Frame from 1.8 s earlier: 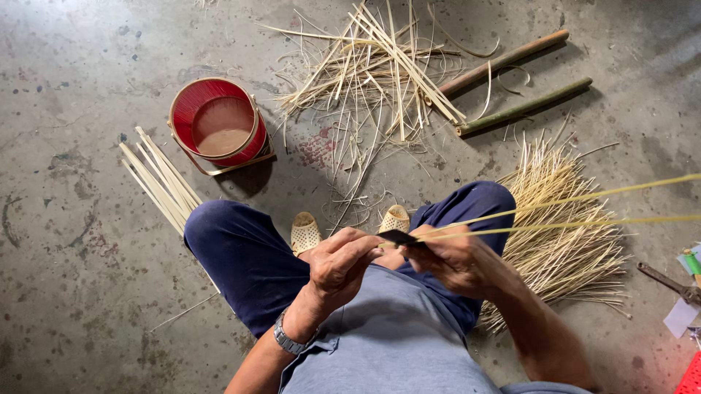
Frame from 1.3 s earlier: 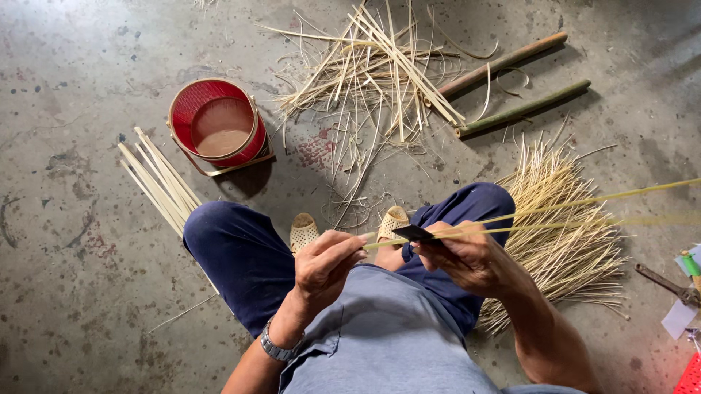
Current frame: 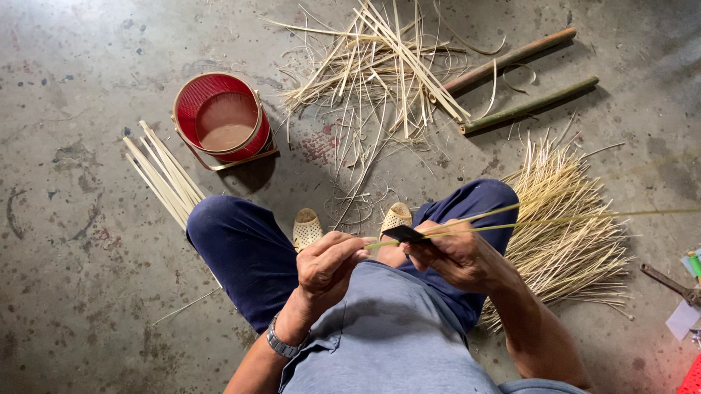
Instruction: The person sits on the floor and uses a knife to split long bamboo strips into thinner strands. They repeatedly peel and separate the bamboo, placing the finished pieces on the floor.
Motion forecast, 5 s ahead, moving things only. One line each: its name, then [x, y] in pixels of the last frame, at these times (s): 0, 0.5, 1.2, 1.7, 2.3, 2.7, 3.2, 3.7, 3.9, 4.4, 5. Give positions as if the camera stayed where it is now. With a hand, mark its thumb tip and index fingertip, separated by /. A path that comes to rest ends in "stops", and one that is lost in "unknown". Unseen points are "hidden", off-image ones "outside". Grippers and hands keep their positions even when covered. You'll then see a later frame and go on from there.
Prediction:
dark knife with wooden handle: [409, 235] [407, 230] [389, 234] [389, 233] [417, 218] [412, 217] [412, 218] [415, 218] [419, 214] [416, 216] [399, 223]
long thin bamboo strip: [493, 220] [492, 221] [489, 204] [489, 210] [412, 150] [409, 126] [413, 129] [428, 130] [431, 129] [395, 173] [357, 147]
left hand: [370, 252]/[365, 241] [368, 252]/[368, 229] [375, 253]/[372, 240] [369, 245]/[370, 236] [383, 234]/[388, 223] [381, 229]/[383, 223] [378, 228]/[380, 222] [375, 219]/[377, 217] [369, 213]/[372, 212] [374, 207]/[376, 203] [362, 195]/[364, 189]
right hand: [411, 256]/[410, 257] [408, 249]/[405, 250] [394, 253]/[390, 249] [394, 250]/[390, 248] [396, 205]/[394, 199] [391, 206]/[390, 203] [390, 205]/[391, 203] [394, 200]/[394, 200] [399, 197]/[400, 197] [399, 197]/[398, 195] [374, 212]/[374, 212]

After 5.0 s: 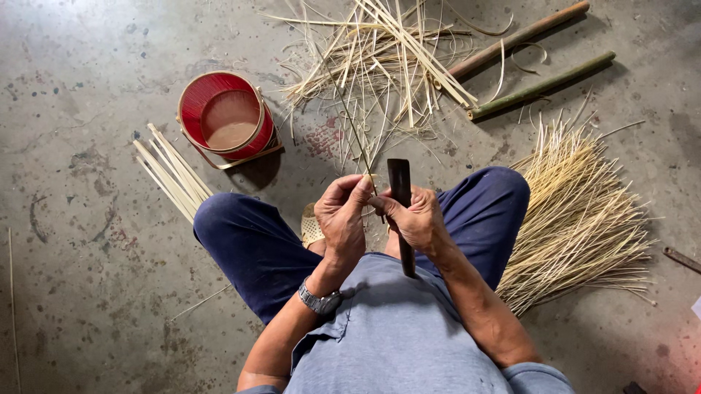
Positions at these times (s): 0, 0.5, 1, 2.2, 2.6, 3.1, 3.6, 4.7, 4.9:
dark knife with wooden handle: [403, 211] [426, 210] [607, 196] [442, 175] [395, 193] [510, 152] [504, 154] [480, 193] [473, 210]
long thin bamboo strip: [356, 137] [419, 161] [649, 88] [458, 36] [349, 73] [406, 147] [423, 163] [334, 183] [325, 189]
left hand: [363, 184]/[365, 178] [328, 174]/[329, 169] [295, 178]/[295, 176] [373, 230]/[371, 210] [358, 126]/[361, 96] [385, 188]/[386, 177] [385, 202]/[385, 194] [429, 188]/[427, 163] [413, 207]/[412, 189]
right hand: [377, 201]/[377, 201] [411, 189]/[408, 192] [599, 164]/[598, 171] [421, 158]/[414, 157] [378, 201]/[377, 199] [501, 132]/[490, 103] [480, 125]/[471, 134] [449, 178]/[442, 174] [480, 197]/[447, 182]

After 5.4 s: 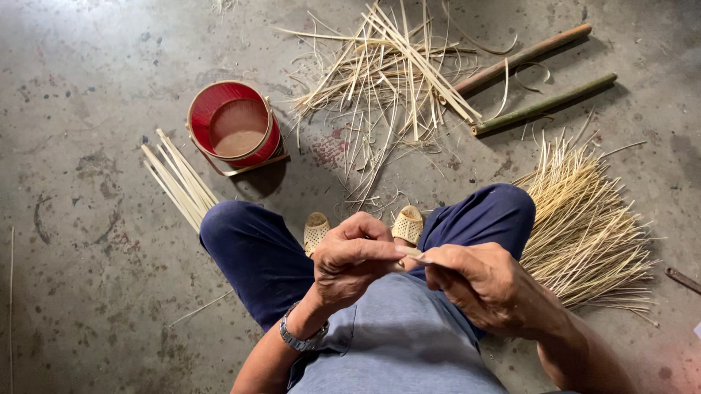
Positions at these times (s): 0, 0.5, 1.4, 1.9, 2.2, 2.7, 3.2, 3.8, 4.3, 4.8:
dark knife with wooden handle: [449, 271] [422, 284] [415, 282] [416, 281] [414, 282] [409, 272] [403, 278] [410, 257] [414, 252] [410, 261]
long thin bamboo strip: [411, 252] [404, 266] [403, 265] [404, 263] [404, 264] [390, 264] [326, 211] [378, 244] [376, 237] [269, 258]
left hand: [404, 272]/[401, 253] [401, 281]/[397, 266] [398, 285]/[394, 266] [397, 286]/[394, 267] [398, 286]/[395, 265] [396, 274]/[392, 256] [388, 281]/[384, 266] [397, 257]/[386, 201] [385, 262]/[371, 231] [374, 234]/[365, 225]
right hand: [434, 278]/[419, 258] [422, 298]/[400, 271] [418, 293]/[399, 269] [418, 293]/[398, 266] [419, 295]/[396, 266] [420, 286]/[402, 267] [405, 292]/[403, 282] [406, 273]/[399, 245] [402, 266]/[390, 244] [390, 237]/[374, 226]

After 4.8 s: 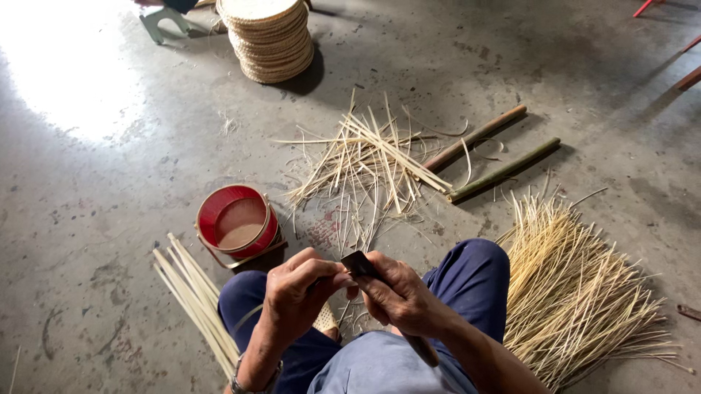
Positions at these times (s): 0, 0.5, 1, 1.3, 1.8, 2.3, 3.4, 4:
dark knife with wooden handle: [383, 301] [392, 306] [401, 302] [416, 281] [390, 286] [377, 254] [357, 271] [374, 254]
long thin bamboo strip: [257, 310] [277, 317] [338, 266] [341, 259] [347, 245] [390, 203] [290, 218] [395, 210]
left hand: [347, 278]/[337, 270] [340, 264]/[334, 255] [309, 260]/[309, 251] [275, 247]/[277, 238] [243, 228]/[253, 217] [327, 268]/[323, 240] [303, 247]/[305, 240] [318, 269]/[326, 267]
right hand: [363, 281]/[348, 273] [366, 268]/[354, 267] [379, 257]/[368, 254] [400, 244]/[390, 241] [363, 262]/[352, 257] [356, 234]/[350, 233] [325, 262]/[325, 252] [349, 241]/[348, 237]

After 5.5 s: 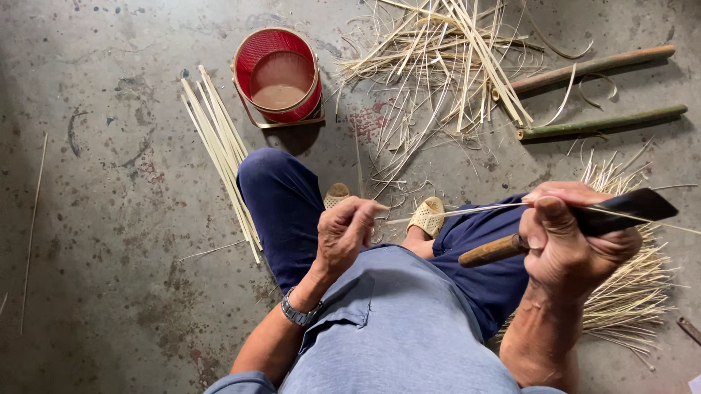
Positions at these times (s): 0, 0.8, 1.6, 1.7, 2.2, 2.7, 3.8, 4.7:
dark knife with wooden handle: [570, 227] [651, 243] [460, 208] [500, 207] [639, 268] [537, 247] [453, 230] [410, 234]
long thin bamboo strip: [482, 208] [505, 161] [499, 131] [554, 46] hidden hidden hidden hidden
second thin bamboo strip: hidden hidden hidden hidden hidden hidden [414, 176] [384, 150]
left hand: [370, 210]/[382, 211] [303, 171]/[310, 154] [420, 220]/[427, 211] [429, 225]/[434, 204] [398, 200]/[388, 202] [378, 207]/[372, 201] [402, 209]/[407, 204] [376, 137]/[394, 96]
right hand: [549, 202]/[548, 202] outside [447, 175]/[441, 177] [494, 170]/[491, 172] [621, 257]/[612, 258] [543, 216]/[517, 211] [443, 200]/[428, 198] [398, 233]/[399, 228]

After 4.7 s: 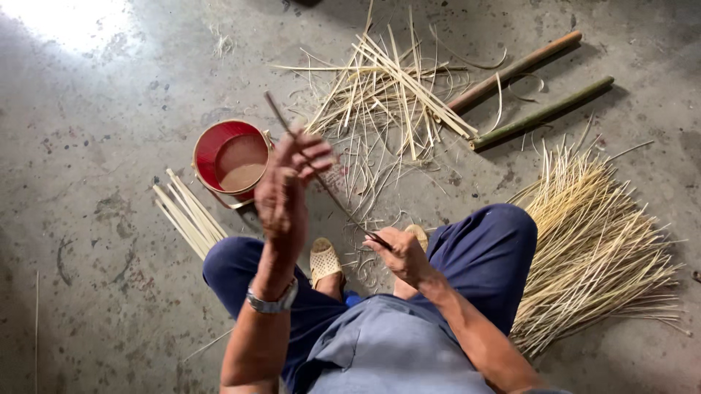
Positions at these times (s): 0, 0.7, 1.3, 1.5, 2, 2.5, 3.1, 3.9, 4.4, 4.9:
dark knife with wooden handle: [381, 242] [453, 232] [440, 289] [429, 298] [414, 303] [411, 306] [412, 306] [432, 316] [428, 306] [409, 289]
second thin bamboo strip: [320, 177] [318, 194] [406, 274] [401, 283] [340, 250] [335, 251] [334, 251] [332, 250] [325, 251] [394, 275]
left hand: [287, 176]/[295, 135] [312, 199]/[299, 185] [399, 295]/[395, 273] [399, 305]/[396, 282] [396, 306]/[393, 284] [395, 306]/[391, 286] [396, 305]/[392, 287] [394, 316]/[391, 298] [393, 304]/[387, 291] [389, 296]/[389, 279]
right hand: [369, 244]/[370, 239] [467, 192]/[456, 196] [426, 296]/[415, 272] [425, 307]/[415, 284] [418, 313]/[401, 291] [417, 315]/[397, 293] [417, 313]/[397, 292] [418, 324]/[402, 300] [421, 315]/[398, 293] [415, 300]/[402, 284]

